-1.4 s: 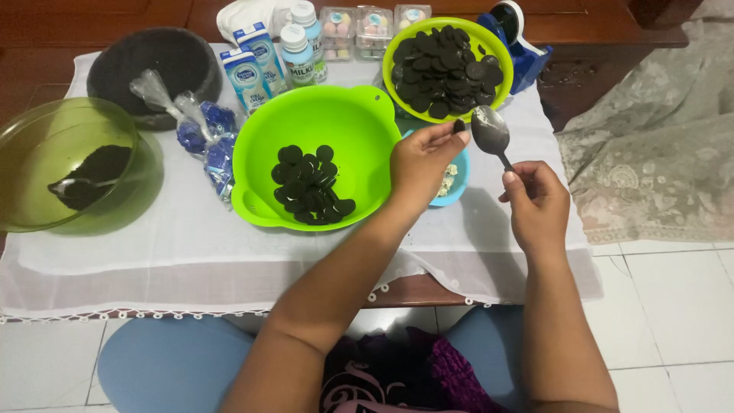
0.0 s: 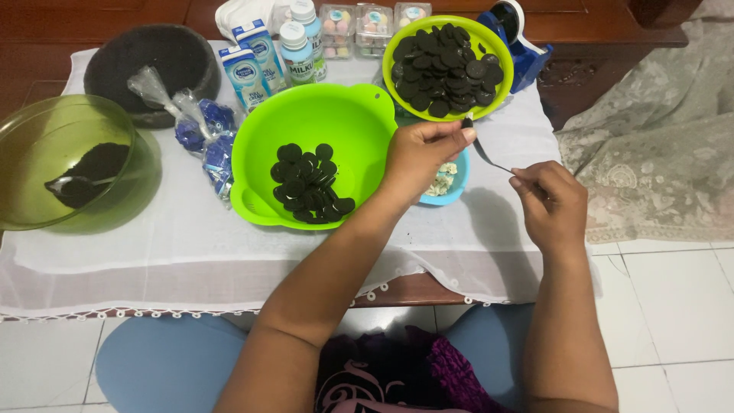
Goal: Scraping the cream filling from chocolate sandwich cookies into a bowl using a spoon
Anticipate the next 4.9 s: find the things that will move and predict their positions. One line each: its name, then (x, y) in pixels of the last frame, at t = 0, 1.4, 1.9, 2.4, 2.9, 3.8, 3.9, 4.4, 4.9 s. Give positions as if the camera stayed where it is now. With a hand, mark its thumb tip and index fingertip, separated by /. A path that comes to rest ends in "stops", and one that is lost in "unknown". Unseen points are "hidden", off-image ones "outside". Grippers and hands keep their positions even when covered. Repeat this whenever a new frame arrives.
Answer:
metal spoon: (486, 158) (502, 146) (502, 148) (494, 152) (490, 162) (500, 155) (504, 152) (466, 171) (483, 155)
chocolate cookie half: (467, 123) (463, 143) (458, 142) (469, 152) (465, 140) (441, 141) (439, 142) (406, 147) hidden
left hand: (473, 131)/(461, 122) (472, 156)/(455, 135) (462, 151)/(456, 132) (470, 161)/(465, 147) (466, 148)/(460, 141) (440, 150)/(433, 145) (438, 152)/(432, 145) (405, 159)/(402, 146) (443, 59)/(437, 52)
right hand: (509, 175)/(512, 172) (516, 177)/(509, 178) (519, 178)/(512, 178) (510, 179)/(500, 182) (512, 183)/(507, 184) (520, 180)/(513, 182) (522, 178)/(515, 180) (491, 198)/(490, 191) (501, 182)/(500, 185)

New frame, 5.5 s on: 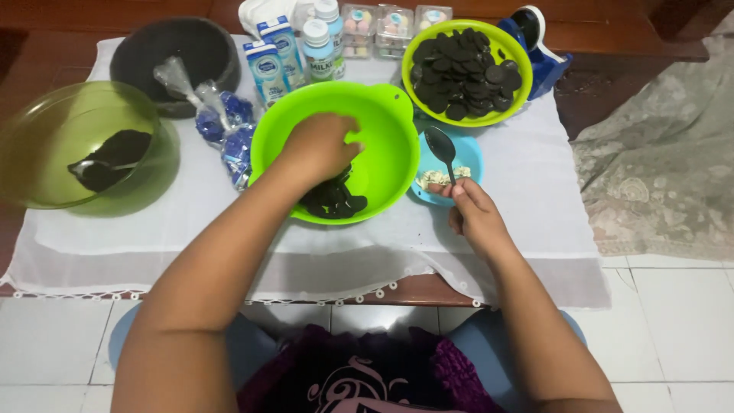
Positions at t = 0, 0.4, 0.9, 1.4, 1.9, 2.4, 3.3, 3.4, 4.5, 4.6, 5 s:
metal spoon: (446, 158) (438, 156) (462, 149) (473, 148) (472, 149) (470, 150) (437, 115) (439, 112) (461, 115) (471, 113) (528, 40)
chocolate cookie half: hidden hidden hidden hidden hidden hidden hidden hidden (425, 152) (432, 151) (493, 76)
left hand: (355, 145)/(354, 129) (325, 166)/(329, 154) (328, 162)/(329, 150) (337, 142)/(337, 142) (342, 147)/(346, 150) (373, 137)/(360, 139) (401, 140)/(397, 135) (408, 151)/(402, 138) (395, 166)/(396, 135) stops
right hand: (455, 186)/(440, 193) (446, 186)/(437, 193) (464, 181)/(454, 186) (474, 179)/(463, 182) (473, 180)/(461, 183) (472, 181)/(458, 185) (420, 159)/(418, 151) (420, 154)/(417, 149) (438, 156)/(437, 157) (445, 155)/(446, 155) (505, 76)/(504, 85)

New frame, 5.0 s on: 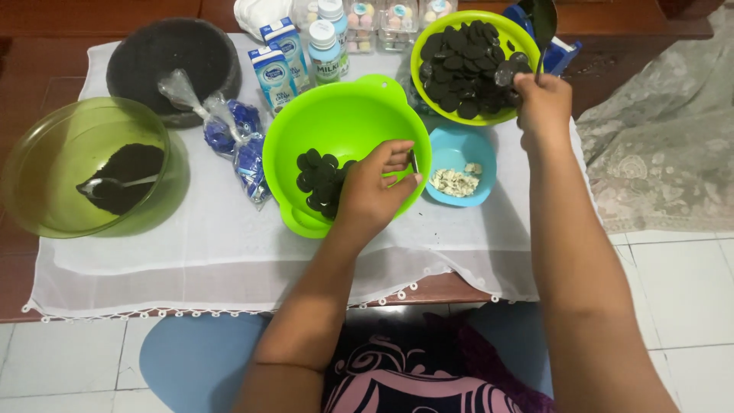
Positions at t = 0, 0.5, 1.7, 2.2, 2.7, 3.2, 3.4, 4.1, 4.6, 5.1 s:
metal spoon: (542, 38) (523, 43) (480, 179) (483, 178) (509, 173) (526, 162) (528, 163) (519, 163) (511, 164) (465, 129)
chocolate sandwich cookie: (414, 162) (413, 158) (456, 158) (462, 163) (458, 164) hidden hidden hidden hidden hidden
left hand: (420, 178)/(412, 147) (422, 173)/(412, 147) (470, 174)/(455, 147) (472, 178)/(460, 151) (462, 181)/(457, 149) (470, 63)/(477, 48) (487, 64)/(480, 47) (354, 159)/(345, 152) (360, 158)/(352, 151) (442, 154)/(437, 154)
right hand: (519, 75)/(518, 84) (529, 69)/(517, 78) (487, 205)/(474, 203) (490, 203)/(477, 199) (510, 197)/(496, 193) (529, 190)/(514, 186) (531, 189)/(515, 185) (519, 189)/(505, 187) (513, 189)/(499, 186) (442, 174)/(450, 155)

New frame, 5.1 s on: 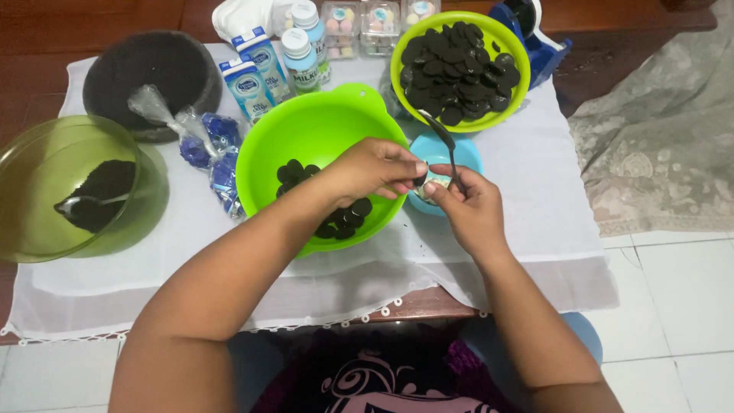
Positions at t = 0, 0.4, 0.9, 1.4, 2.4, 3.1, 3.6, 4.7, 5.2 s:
metal spoon: (448, 141) (443, 144) (445, 153) (507, 94) (462, 149) (475, 166) (445, 180) (446, 183) (448, 137)
chocolate sandwich cookie: (420, 176) (421, 166) (422, 169) (416, 166) (406, 150) (415, 151) (411, 154) (419, 167) (423, 186)
left hand: (423, 169)/(420, 167) (423, 178)/(418, 166) (421, 182)/(416, 169) (412, 180)/(418, 165) (398, 157)/(412, 148) (418, 167)/(419, 149) (417, 172)/(407, 143) (427, 182)/(417, 155) (421, 204)/(423, 170)
right hand: (426, 189)/(434, 168) (420, 182)/(425, 166) (426, 180)/(425, 168) (485, 132)/(481, 143) (472, 183)/(455, 180) (478, 197)/(462, 191) (456, 210)/(439, 206) (455, 213)/(439, 209) (430, 184)/(428, 186)

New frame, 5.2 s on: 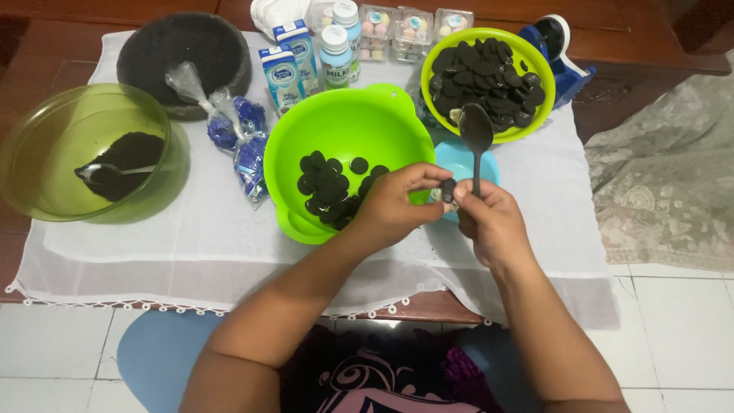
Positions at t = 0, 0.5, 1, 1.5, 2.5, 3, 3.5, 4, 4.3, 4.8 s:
metal spoon: (477, 146) (563, 42) (573, 49) (506, 151) (464, 144) (464, 148) (519, 126) (580, 32) (560, 34) (472, 127)
chocolate sandwich cookie: (448, 189) (521, 80) hidden hidden hidden hidden hidden hidden hidden hidden
chocolate sandwich cookie: hidden hidden hidden hidden (429, 176) (432, 178) (437, 175) (419, 184) (419, 183) (412, 156)
chocolate cookie half: hidden hidden hidden hidden hidden hidden (463, 159) (531, 64) (522, 72) hidden
left hand: (446, 206)/(451, 174) (381, 168)/(384, 156) (375, 178)/(383, 177) (379, 176)/(381, 180) (435, 172)/(429, 174) (434, 173)/(430, 174) (435, 181)/(438, 159) (417, 191)/(421, 174) (418, 192)/(422, 174) (419, 176)/(409, 144)
right hand: (454, 189)/(452, 190) (531, 79)/(535, 84) (548, 84)/(548, 94) (495, 184)/(485, 183) (432, 188)/(436, 175) (436, 187)/(438, 175) (477, 165)/(478, 168) (538, 66)/(539, 64) (526, 72)/(537, 76) (487, 165)/(475, 169)

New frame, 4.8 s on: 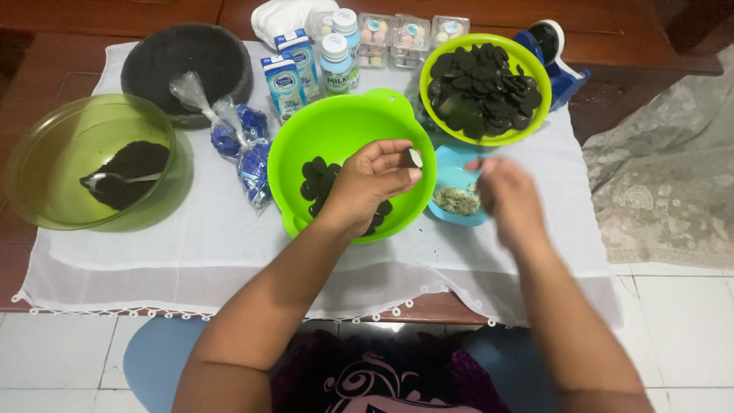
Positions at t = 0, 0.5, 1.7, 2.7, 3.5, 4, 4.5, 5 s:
metal spoon: (470, 128) (436, 178) (440, 172) (447, 168) (460, 137) (569, 43) (560, 36) (511, 120)
chocolate sandwich cookie: (412, 158) (402, 154) (413, 157) (433, 184) (428, 180) (524, 76) (519, 75) (517, 79)
left hand: (420, 177)/(409, 147) (415, 173)/(397, 138) (422, 177)/(409, 146) (437, 199)/(428, 153) (432, 202)/(430, 161) (371, 163)/(372, 153) (375, 180)/(366, 172) (368, 190)/(373, 189)
right hand: (485, 166)/(473, 170) (452, 211)/(438, 211) (454, 203)/(436, 206) (457, 197)/(441, 198) (441, 186)/(436, 186) (533, 78)/(536, 83) (529, 67)/(538, 83) (493, 160)/(493, 164)

